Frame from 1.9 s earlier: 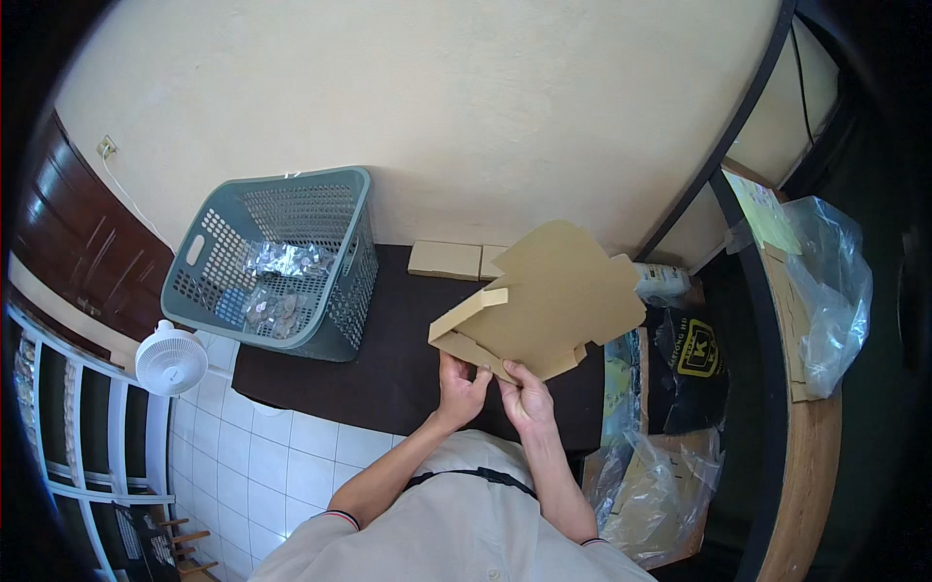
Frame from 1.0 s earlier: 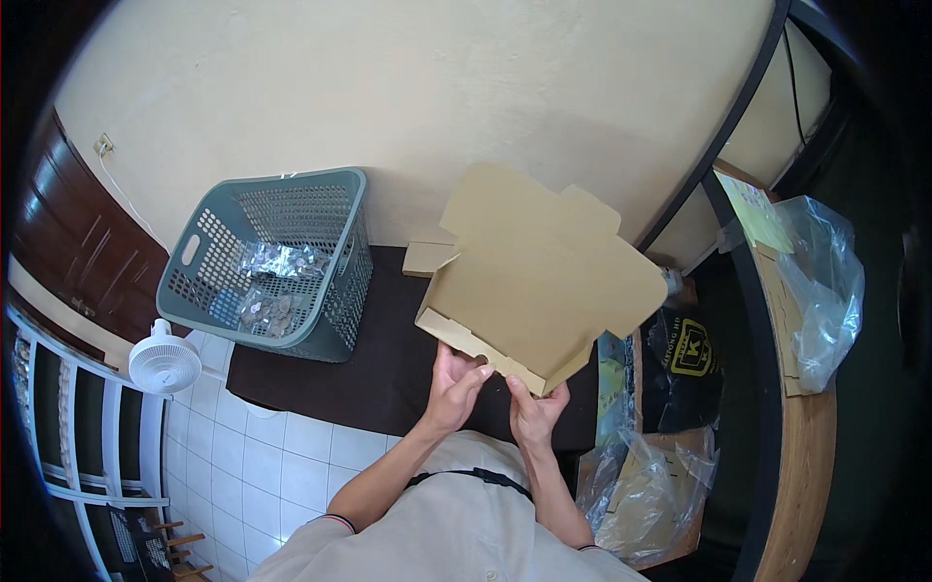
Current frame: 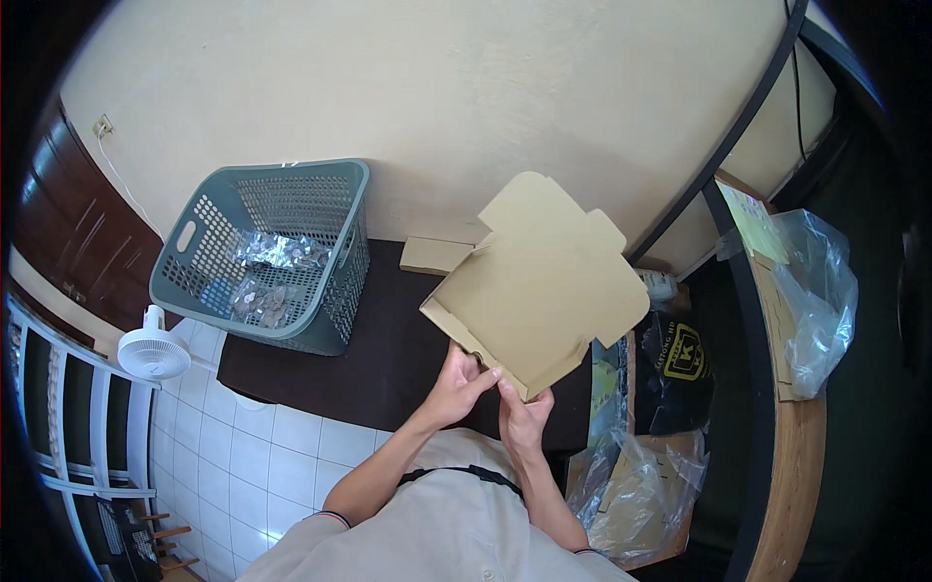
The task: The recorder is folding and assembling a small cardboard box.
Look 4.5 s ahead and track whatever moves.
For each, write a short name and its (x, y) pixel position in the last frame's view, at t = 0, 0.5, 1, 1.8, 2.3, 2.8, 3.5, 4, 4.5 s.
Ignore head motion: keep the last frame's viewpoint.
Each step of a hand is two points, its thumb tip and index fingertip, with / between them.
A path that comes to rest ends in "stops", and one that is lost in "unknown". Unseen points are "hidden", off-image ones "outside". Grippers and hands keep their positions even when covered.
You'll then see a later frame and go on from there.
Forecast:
brown folding cardboard box: (533, 291) (528, 292) (543, 291) (548, 304) (550, 315) (546, 321) (538, 330) (514, 288) (526, 299)
left hand: (493, 368)/(474, 321) (497, 369)/(478, 327) (477, 352)/(432, 283) (496, 373)/(436, 314) (502, 385)/(443, 326) (505, 387)/(464, 335) (496, 387)/(458, 345) (468, 360)/(417, 325) (467, 362)/(436, 331)
right hand: (501, 381)/(516, 359) (504, 379)/(513, 358) (505, 377)/(519, 355) (466, 376)/(475, 349) (470, 373)/(472, 347) (471, 369)/(476, 345) (466, 377)/(469, 357) (524, 377)/(568, 357) (518, 375)/(522, 354)

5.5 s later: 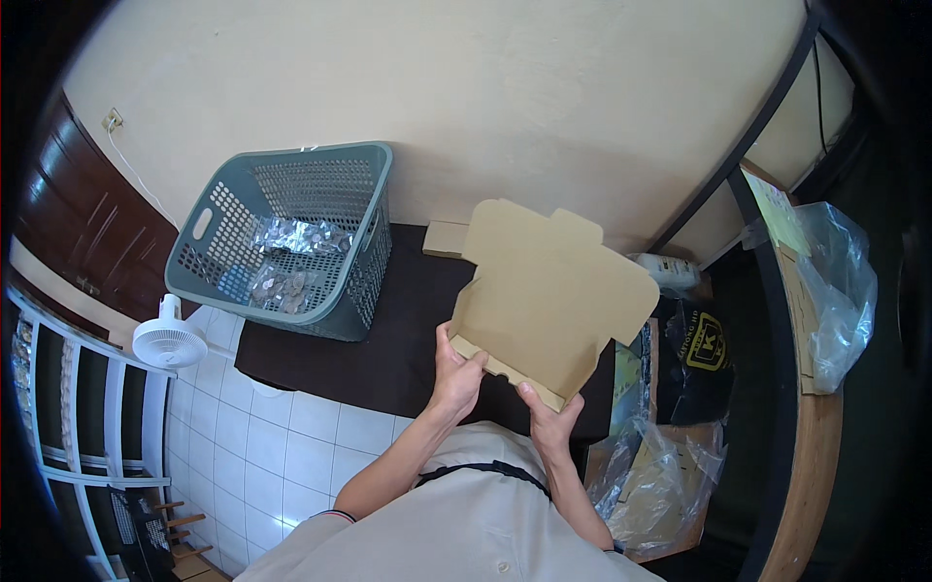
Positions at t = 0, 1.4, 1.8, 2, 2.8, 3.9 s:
brown folding cardboard box: (546, 303) (490, 361) (489, 366) (487, 365) (495, 366) (494, 362)
left hand: (489, 351)/(467, 318) (463, 341)/(441, 340) (458, 348)/(438, 349) (454, 352)/(434, 353) (448, 357)/(440, 356) (448, 362)/(443, 355)
right hand: (524, 384)/(537, 367) (526, 358)/(544, 359) (532, 357)/(544, 352) (533, 359)/(542, 354) (459, 361)/(467, 358) (464, 324)/(470, 329)

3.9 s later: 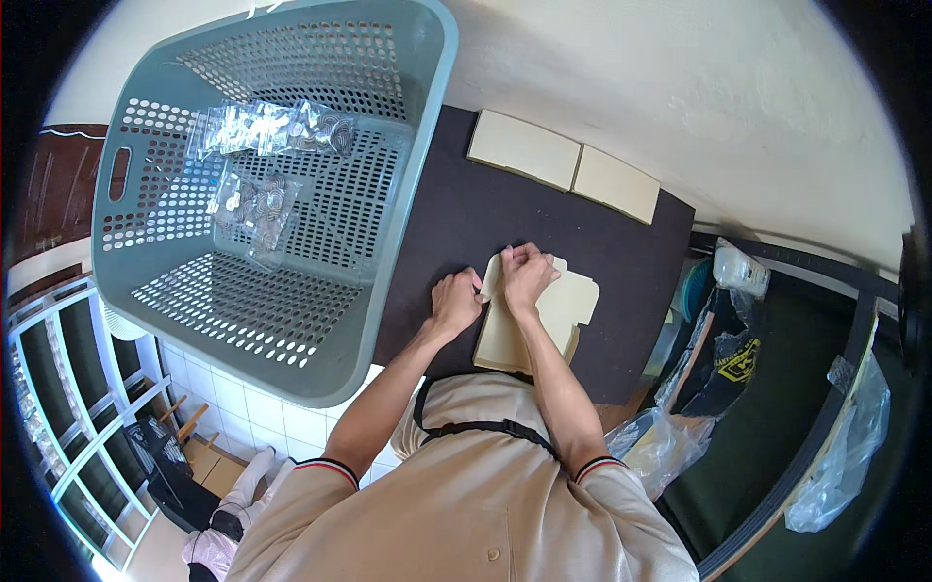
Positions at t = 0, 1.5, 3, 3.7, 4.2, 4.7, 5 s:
left hand: (479, 294)/(473, 285) (491, 281)/(465, 266) (498, 266)/(493, 259) (485, 312)/(483, 306) (481, 273)/(479, 261) (490, 299)/(498, 285) (492, 309)/(495, 289)
right hand: (506, 250)/(512, 257) (586, 279)/(587, 280) (573, 289)/(579, 284) (561, 332)/(562, 325) (570, 306)/(581, 297) (570, 323)/(580, 305) (560, 335)/(569, 314)

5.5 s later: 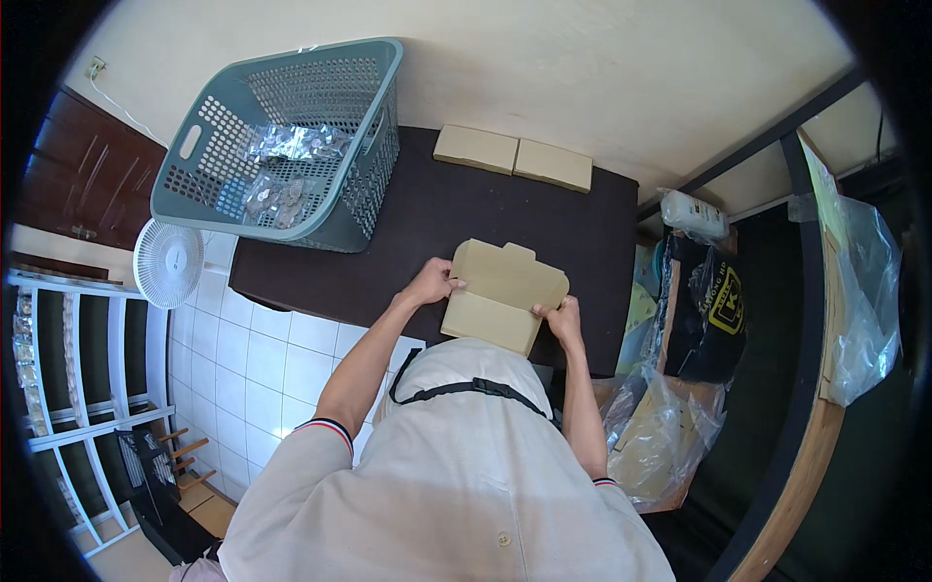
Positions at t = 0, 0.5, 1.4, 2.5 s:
left hand: (465, 287)/(464, 278) (458, 289)/(450, 279) (466, 282)/(468, 259) (455, 309)/(465, 269)

